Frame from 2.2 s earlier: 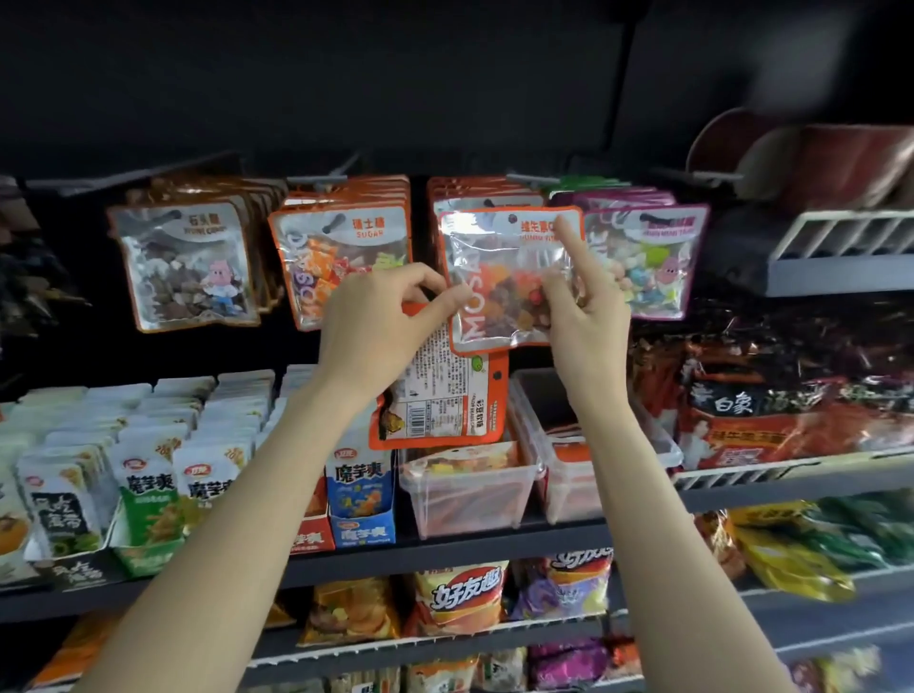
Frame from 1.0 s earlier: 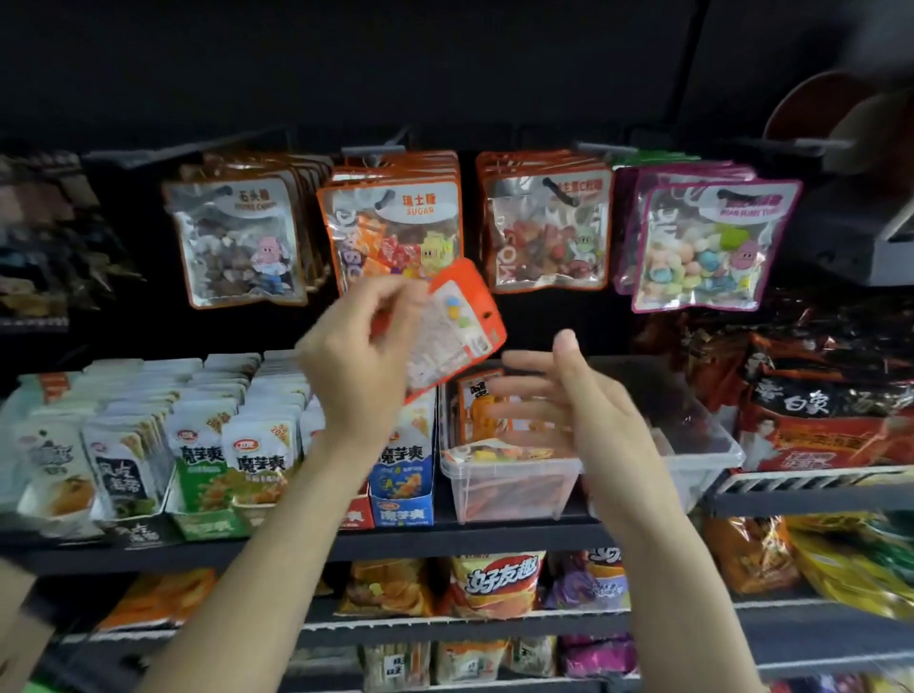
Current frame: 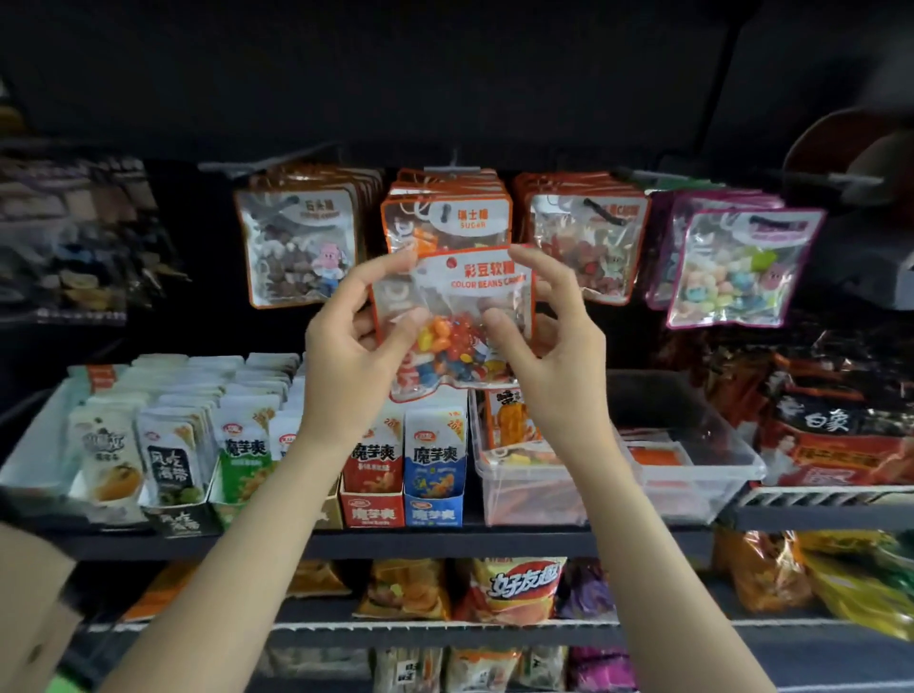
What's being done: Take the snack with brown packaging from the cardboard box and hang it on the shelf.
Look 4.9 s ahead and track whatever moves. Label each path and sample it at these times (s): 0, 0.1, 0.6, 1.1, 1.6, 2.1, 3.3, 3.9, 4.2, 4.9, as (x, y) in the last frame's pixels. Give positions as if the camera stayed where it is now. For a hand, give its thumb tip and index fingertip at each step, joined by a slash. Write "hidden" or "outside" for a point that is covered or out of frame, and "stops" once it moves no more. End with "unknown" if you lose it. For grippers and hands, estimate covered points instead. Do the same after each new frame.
orange-edged color beans candy pouch: (453, 320) (456, 316) (599, 277) (587, 249) stops
left hand: (426, 309)/(416, 256) (429, 303)/(416, 244) (580, 284)/(567, 197) (559, 254)/(556, 187) (583, 303)/(550, 244) outside/(66, 634) outside outside outside outside
right hand: (491, 305)/(513, 246) (493, 299)/(509, 244) (648, 276)/(678, 229) (585, 272)/(599, 238) (587, 321)/(591, 273) (186, 610)/(197, 569) outside outside outside outside

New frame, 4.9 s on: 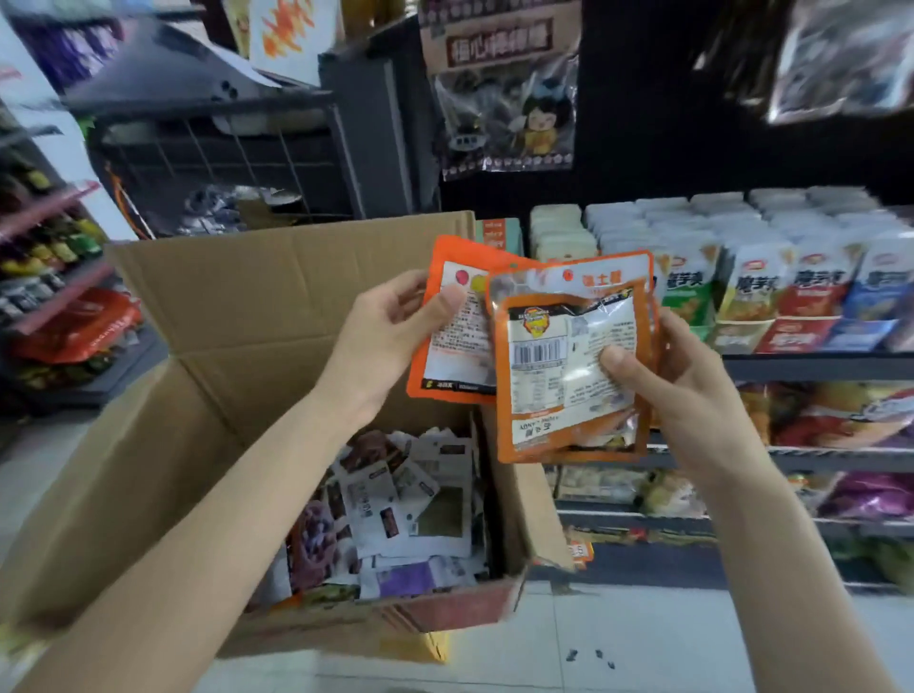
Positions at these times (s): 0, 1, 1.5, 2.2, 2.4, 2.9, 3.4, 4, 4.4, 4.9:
brown-edged stone candy pouch: (571, 372) outside outside outside outside (896, 152) (864, 178) (839, 225) (900, 217) outside
orange-edged Swiss sugar candy pouch: (574, 279) outside hidden hidden hidden hidden hidden (841, 149) (813, 218) (881, 221)
orange-edged vitamin C gummy pouch: (468, 321) (881, 283) (910, 272) outside outside (853, 103) (810, 133) (757, 203) (779, 191) (857, 155)
left hand: (466, 293)/(469, 281) outside/(897, 273) outside outside outside (885, 73)/(882, 99) (850, 105)/(828, 134) (778, 177)/(781, 186) (822, 166)/(782, 177) (871, 138)/(842, 161)
right hand: (603, 352)/(602, 318) outside outside outside outside (887, 74)/outside (863, 37)/outside outside outside outside

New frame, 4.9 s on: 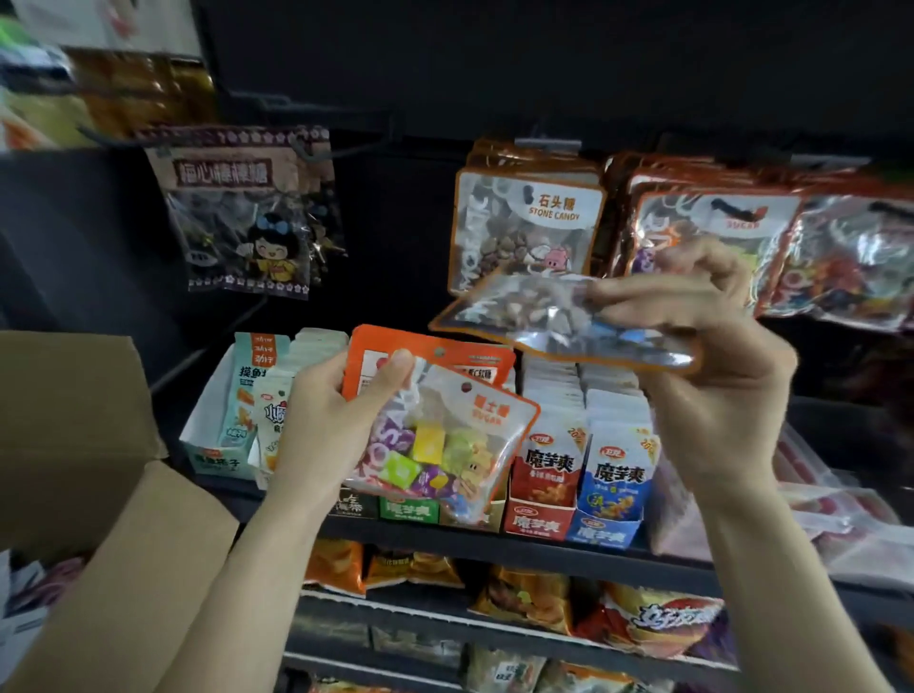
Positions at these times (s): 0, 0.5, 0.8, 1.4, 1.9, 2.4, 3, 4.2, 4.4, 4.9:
brown-edged stone candy pouch: (564, 321) (516, 305) (531, 265) (528, 283) (525, 261) (522, 260) (517, 230) (527, 241) stops
orange-edged Swiss sugar candy pouch: (443, 440) (440, 414) (460, 374) (456, 382) (459, 360) (455, 351) (420, 373) (758, 408) (765, 326) (709, 279)
orange-edged vitamin C gummy pouch: (421, 360) (382, 321) (412, 274) (401, 300) (413, 275) (407, 275) (412, 300) (660, 455) (677, 399) (634, 347)
left hand: (418, 346)/(422, 361) (427, 302)/(417, 324) (449, 257)/(436, 297) (438, 278)/(431, 305) (450, 259)/(430, 298) (448, 258)/(430, 288) (415, 280)/(407, 307) (737, 365)/(662, 344) (728, 296)/(677, 310) (668, 240)/(631, 260)
right hand: (592, 329)/(603, 310) (559, 336)/(537, 338) (604, 296)/(559, 278) (607, 302)/(554, 278) (566, 266)/(550, 229) (531, 254)/(539, 219) (491, 243)/(531, 208) (827, 333)/(866, 342) (845, 255)/(903, 247) (757, 241)/(765, 204)

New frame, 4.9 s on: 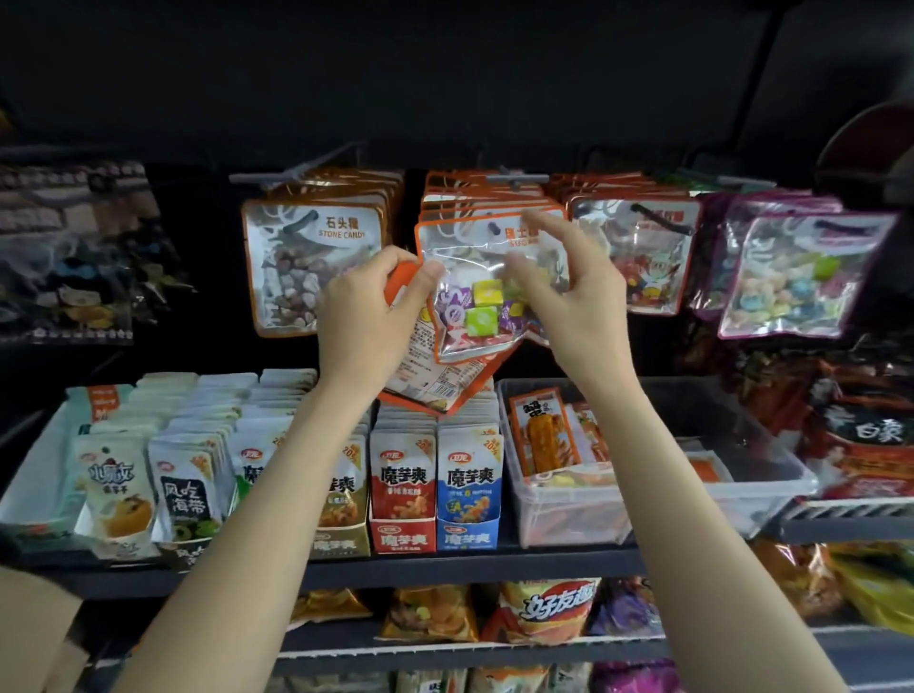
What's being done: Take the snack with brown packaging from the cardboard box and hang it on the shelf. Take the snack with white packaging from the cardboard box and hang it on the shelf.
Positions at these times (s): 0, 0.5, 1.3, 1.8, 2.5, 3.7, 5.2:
orange-edged Swiss sugar candy pouch: (493, 286) (490, 267) stops
orange-edged vitamin C gummy pouch: (433, 357) (377, 389) (587, 400) (673, 371) (684, 292) (656, 255) hidden
left hand: (438, 255)/(423, 275) (375, 311)/(357, 327) (649, 435)/(595, 355) (628, 327)/(610, 299) (673, 275)/(654, 224) (644, 285)/(612, 233) outside
right hand: (514, 249)/(522, 214) (510, 250)/(532, 216) (618, 394)/(572, 387) (684, 385)/(710, 341) (723, 306)/(746, 254) (640, 332)/(661, 281) outside

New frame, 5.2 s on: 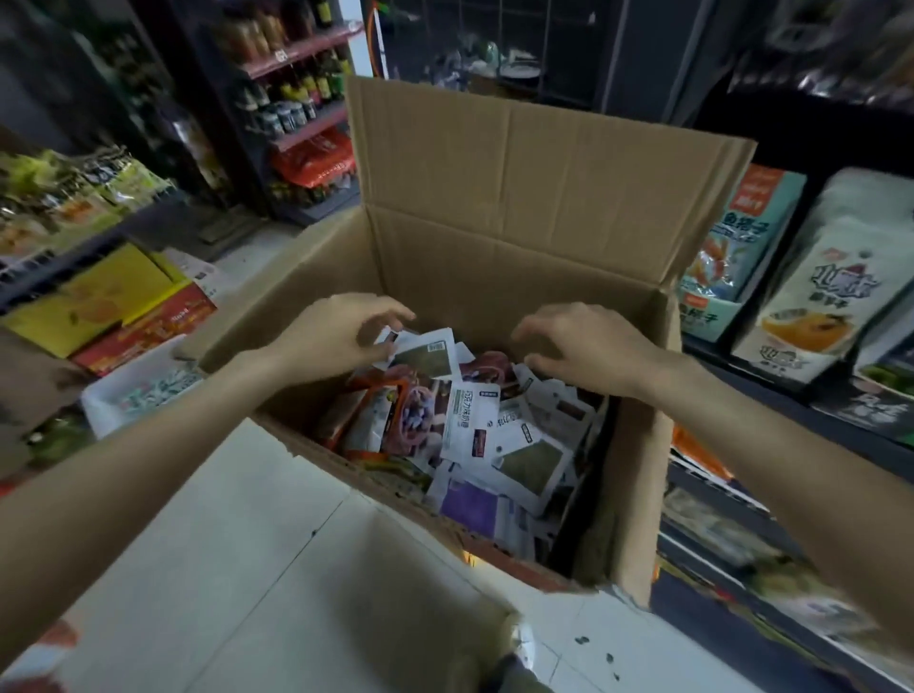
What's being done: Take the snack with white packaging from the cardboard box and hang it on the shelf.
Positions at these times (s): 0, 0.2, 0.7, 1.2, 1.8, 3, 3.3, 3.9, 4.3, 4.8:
white chocolate milk candy pouch: hidden hidden (488, 373) (492, 375) (526, 282) outside outside outside outside outside
orange-edged vitamin C gummy pouch: hidden hidden hidden hidden (405, 272) outside outside outside outside outside
right hand: (521, 354)/(510, 333) (485, 355)/(475, 328) (467, 407)/(446, 365) (465, 409)/(466, 369) (539, 248)/(540, 243) unknown

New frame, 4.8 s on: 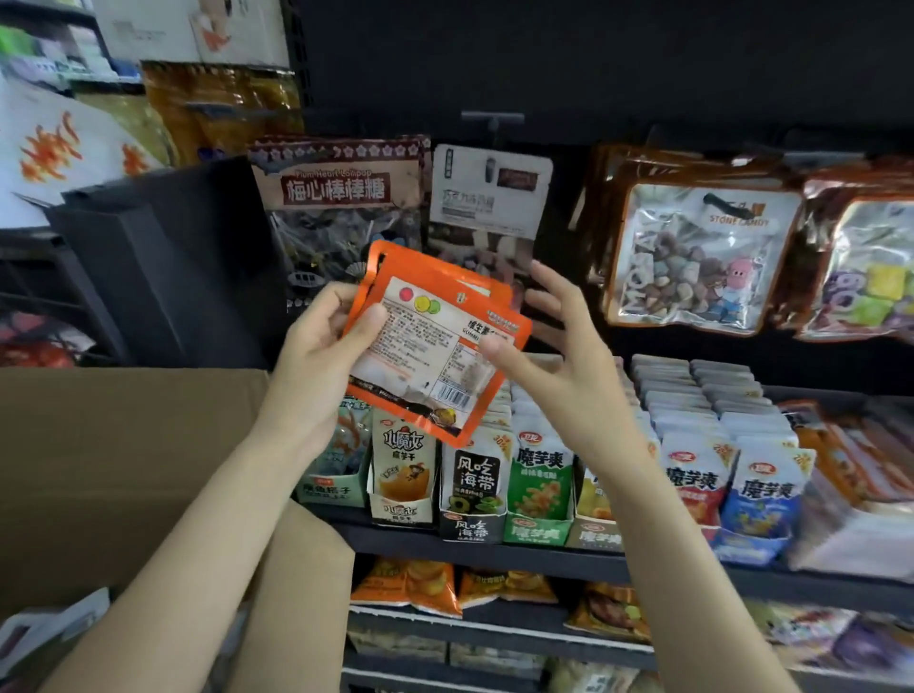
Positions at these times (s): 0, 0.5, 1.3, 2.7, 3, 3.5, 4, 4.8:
orange-edged vitamin C gummy pouch: (433, 347) (662, 448) outside outside outside outside outside hidden
orange-edged Swiss sugar candy pouch: (428, 266) (582, 330) (861, 444) outside outside outside outside outside
left hand: (385, 306)/(389, 305) (550, 399)/(538, 342) outside/(852, 407) outside outside outside outside outside
right hand: (480, 334)/(526, 253) (627, 410)/(640, 377) (894, 531)/(881, 493) outside outside outside outside outside

